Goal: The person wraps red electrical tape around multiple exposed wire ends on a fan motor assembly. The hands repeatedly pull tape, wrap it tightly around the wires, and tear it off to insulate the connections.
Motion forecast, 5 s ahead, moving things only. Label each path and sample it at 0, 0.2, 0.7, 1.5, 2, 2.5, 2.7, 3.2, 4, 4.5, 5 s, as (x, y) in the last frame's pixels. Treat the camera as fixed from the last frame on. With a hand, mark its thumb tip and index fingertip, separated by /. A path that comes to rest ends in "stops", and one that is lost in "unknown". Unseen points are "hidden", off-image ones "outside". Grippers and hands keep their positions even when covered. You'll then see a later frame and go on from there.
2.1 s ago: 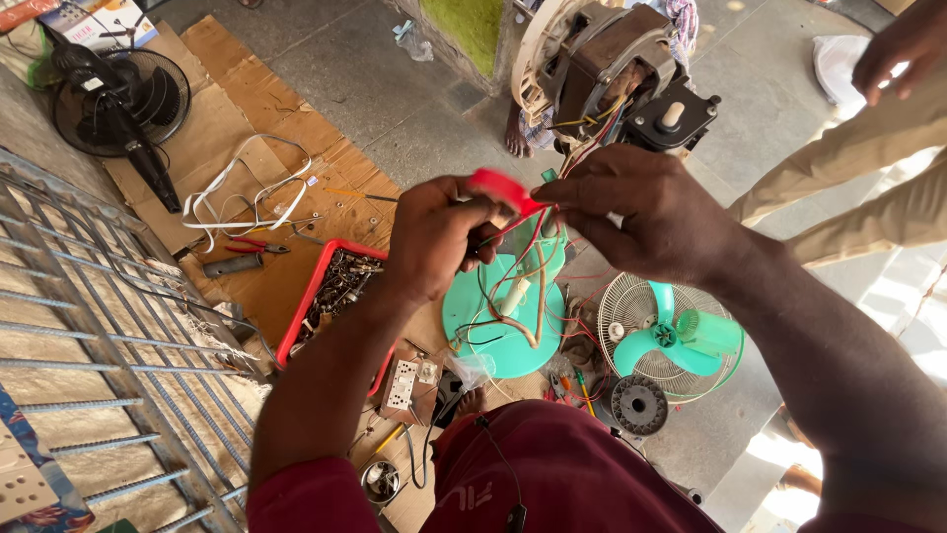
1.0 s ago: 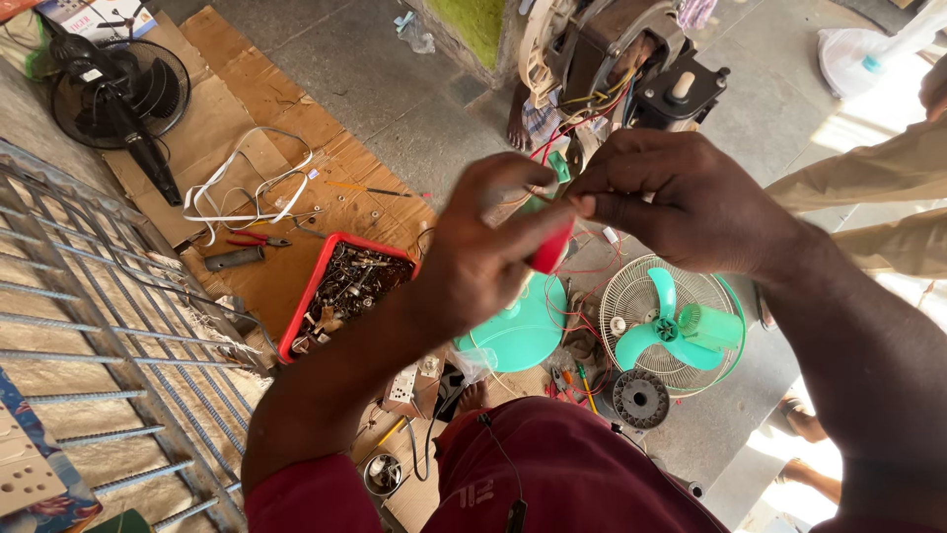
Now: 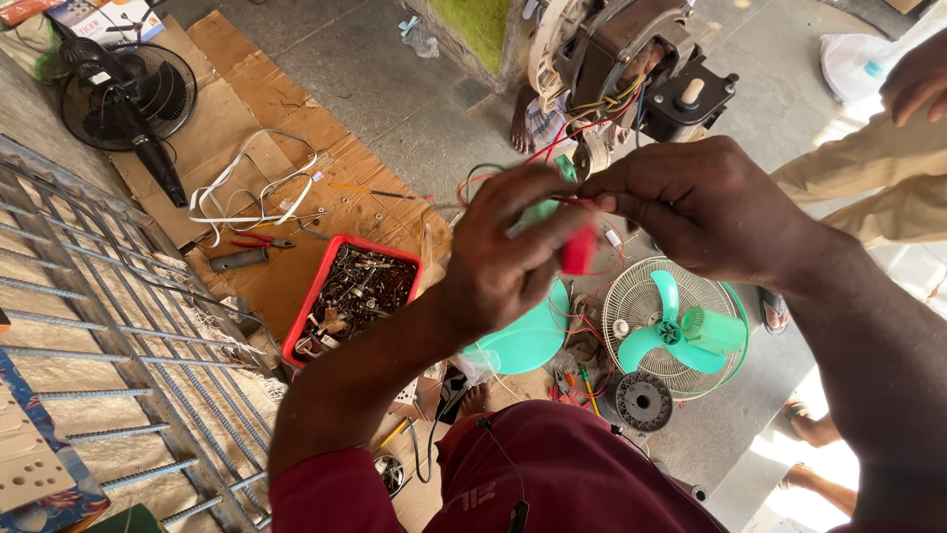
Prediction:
red electrical tape roll: (577, 247) (520, 219) (573, 241) (567, 244) (552, 211) (537, 249) (564, 275) (571, 266) (639, 295) (567, 179) (589, 198)
bunch of coloured fan motor wires: (574, 198) (565, 211) (577, 203) (576, 204) (564, 232) (552, 209) (554, 226) (554, 227) (561, 218) (538, 223) (542, 216)
left hand: (562, 230)/(576, 213) (522, 210)/(535, 200) (550, 234)/(561, 203) (546, 237)/(561, 214) (510, 217)/(502, 209) (541, 213)/(542, 218) (555, 244)/(558, 247) (556, 227)/(557, 234) (556, 232)/(555, 231) (528, 223)/(528, 224) (537, 227)/(541, 243)
right hand: (610, 205)/(591, 192) (591, 213)/(571, 198) (599, 218)/(584, 198) (589, 226)/(576, 214) (579, 222)/(581, 215) (593, 226)/(597, 171) (561, 273)/(571, 219) (564, 263)/(558, 239) (664, 241)/(610, 272) (577, 214)/(566, 196) (574, 204)/(575, 205)

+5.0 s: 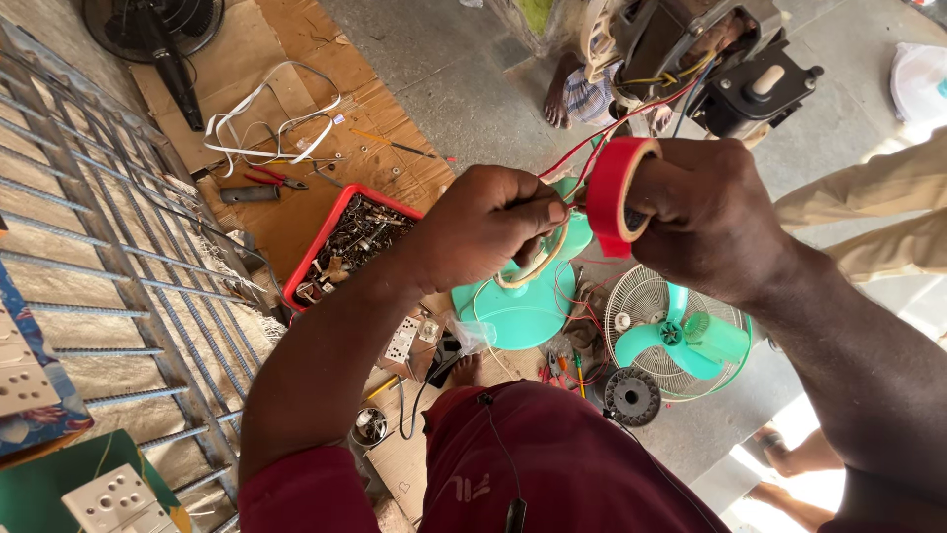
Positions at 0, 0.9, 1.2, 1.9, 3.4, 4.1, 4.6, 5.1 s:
red electrical tape roll: (621, 192) (619, 126) (618, 169) (616, 182) (732, 135) (804, 115) (811, 126) (792, 110)
bunch of coloured fan motor wires: (565, 204) (570, 191) (565, 202) (567, 193) (625, 193) (654, 161) (654, 173) (653, 177)
left hand: (558, 214)/(559, 233) (560, 193)/(561, 192) (555, 204)/(559, 212) (565, 208)/(561, 208) (556, 129)/(554, 99) (666, 148)/(661, 116) (690, 120)/(661, 113) (674, 118)/(646, 90)
right hand: (604, 197)/(605, 198) (598, 189)/(605, 166) (614, 190)/(603, 188) (604, 204)/(589, 193) (640, 190)/(671, 153) (684, 117)/(718, 129) (685, 144)/(719, 155) (688, 154)/(716, 130)

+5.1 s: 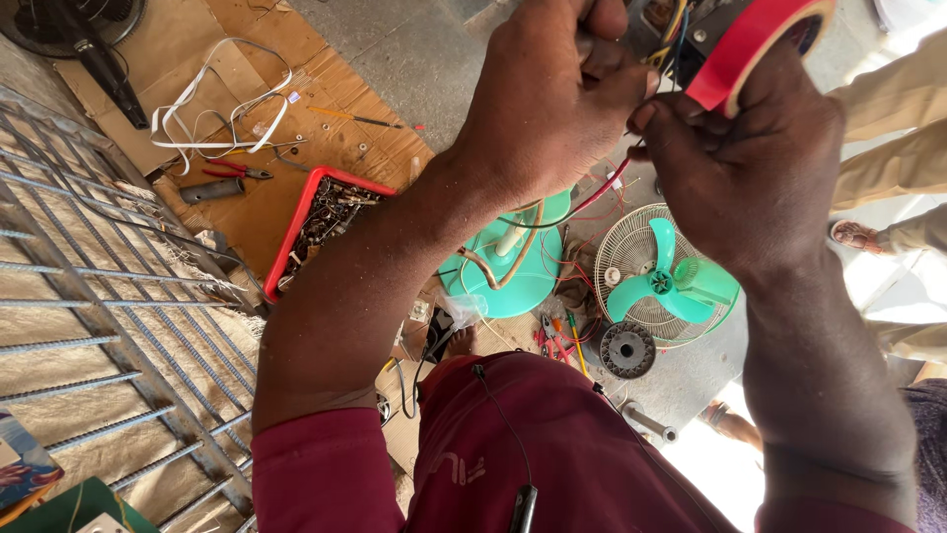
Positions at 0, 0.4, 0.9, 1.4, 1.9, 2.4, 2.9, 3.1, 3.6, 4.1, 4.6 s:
red electrical tape roll: (759, 44) (851, 46) (796, 113) (658, 223) (407, 180) (598, 185) (714, 205) (755, 142) (773, 142) (828, 166) (854, 170)
bunch of coloured fan motor wires: (621, 133) (590, 141) (555, 161) (520, 204) (463, 269) (504, 241) (534, 178) (543, 167) (636, 130) (684, 122) (702, 121)
left hand: (637, 67)/(604, 40) (601, 49)/(586, 52) (336, 204)/(347, 195) (420, 289)/(403, 274) (418, 293)/(398, 301) (448, 272)/(427, 259) (464, 195)/(465, 156) (474, 173)/(474, 144) (637, 142)/(631, 144) (690, 119)/(684, 112) (698, 125)/(690, 117)
right hand: (655, 105)/(682, 76) (706, 101)/(734, 114) (688, 123)/(725, 112) (572, 269)/(556, 231) (437, 262)/(429, 207) (508, 248)/(536, 228) (586, 195)/(632, 193) (631, 147)/(681, 141) (646, 133)/(703, 142) (689, 137)/(751, 149) (704, 141)/(782, 154)

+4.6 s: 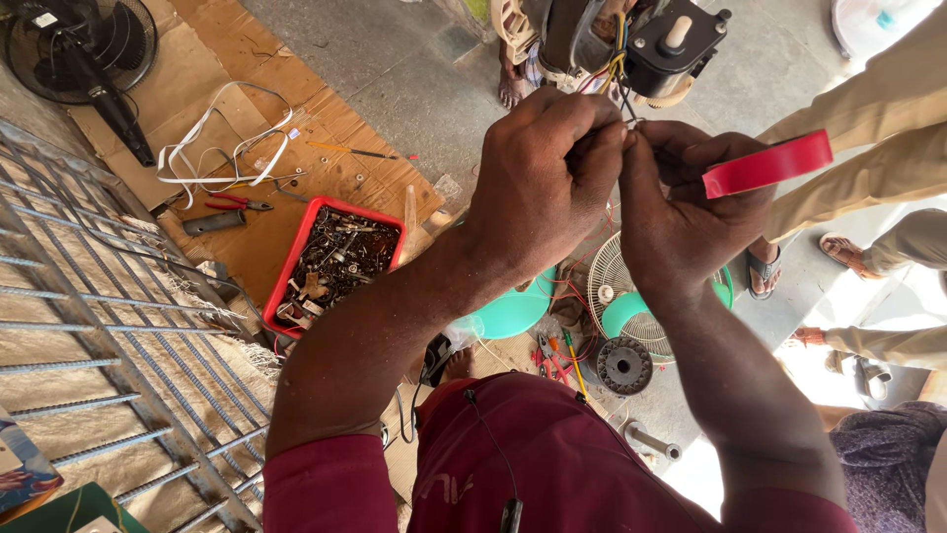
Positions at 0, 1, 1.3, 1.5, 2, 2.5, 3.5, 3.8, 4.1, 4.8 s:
red electrical tape roll: (767, 163) (778, 160) (776, 141) (701, 136) (725, 187) (762, 174) (729, 152) (742, 164) (723, 181) (719, 158)
bunch of coloured fan motor wires: (627, 124) (619, 133) (608, 147) (609, 142) (613, 149) (607, 150) (609, 148) (608, 142) stops
left hand: (618, 127)/(610, 121) (607, 138)/(607, 149) (606, 132)/(616, 146) (607, 127)/(614, 136) (615, 128)/(620, 146) (611, 116)/(603, 147) (608, 123)/(606, 149) (604, 121)/(606, 134) stops
right hand: (637, 144)/(704, 151) (645, 130)/(706, 131) (635, 129)/(702, 124) (647, 149)/(668, 134) (607, 147)/(661, 165) (619, 171)/(689, 145) (625, 150)/(672, 150) (610, 174)/(673, 155) (611, 146)/(658, 175) (598, 162)/(617, 157)

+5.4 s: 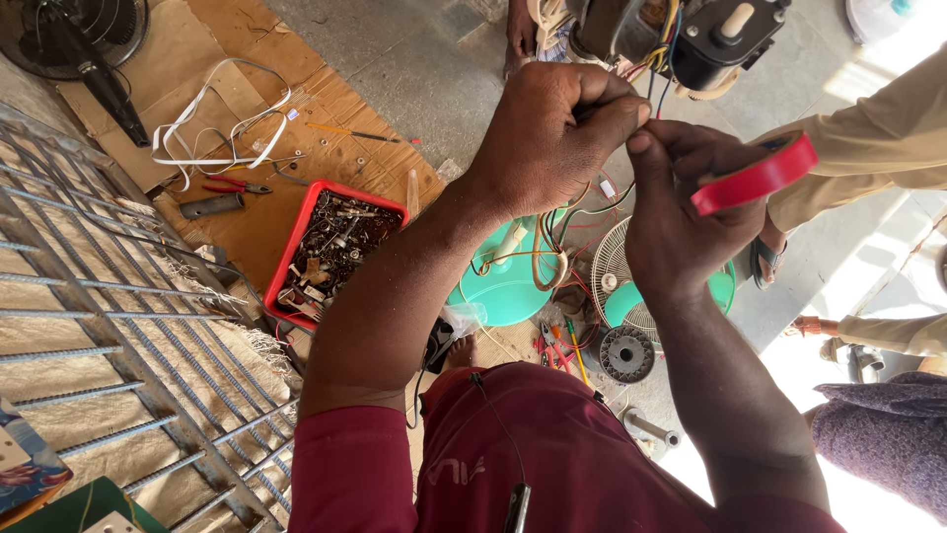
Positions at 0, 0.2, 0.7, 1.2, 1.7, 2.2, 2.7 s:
red electrical tape roll: (755, 172) (732, 130) (788, 120) (789, 122) (833, 128) (793, 124) (868, 137)
bunch of coloured fan motor wires: (639, 130) (645, 127) (649, 131) (651, 128) (636, 138) (650, 119) (614, 104)
left hand: (640, 109)/(634, 125) (643, 109)/(635, 131) (632, 125)/(635, 115) (632, 151)/(638, 128) (624, 150)/(633, 134) (632, 144)/(649, 104) (645, 135)/(583, 111)
right hand: (638, 136)/(686, 156) (667, 153)/(695, 148) (689, 121)/(719, 121) (683, 108)/(707, 119) (730, 120)/(749, 125) (681, 106)/(710, 132) (760, 118)/(780, 132)

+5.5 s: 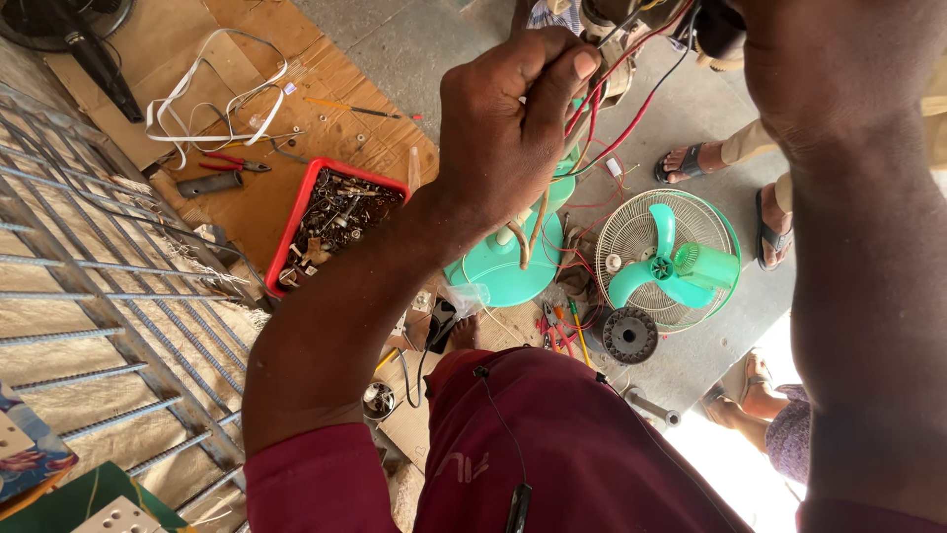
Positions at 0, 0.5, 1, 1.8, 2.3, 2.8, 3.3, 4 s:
red electrical tape roll: hidden hidden (633, 292) (625, 155) (570, 101) (568, 104) (579, 114) (573, 95)
bunch of coloured fan motor wires: (595, 96) (593, 108) (579, 122) (563, 118) (545, 126) (545, 126) (551, 114) (549, 128)
left hand: (584, 56)/(584, 69) (583, 66)/(571, 81) (574, 58)/(559, 66) (526, 74)/(524, 33) (534, 87)/(532, 38) (529, 81)/(542, 72) (528, 59)/(543, 38) (543, 79)/(546, 44)

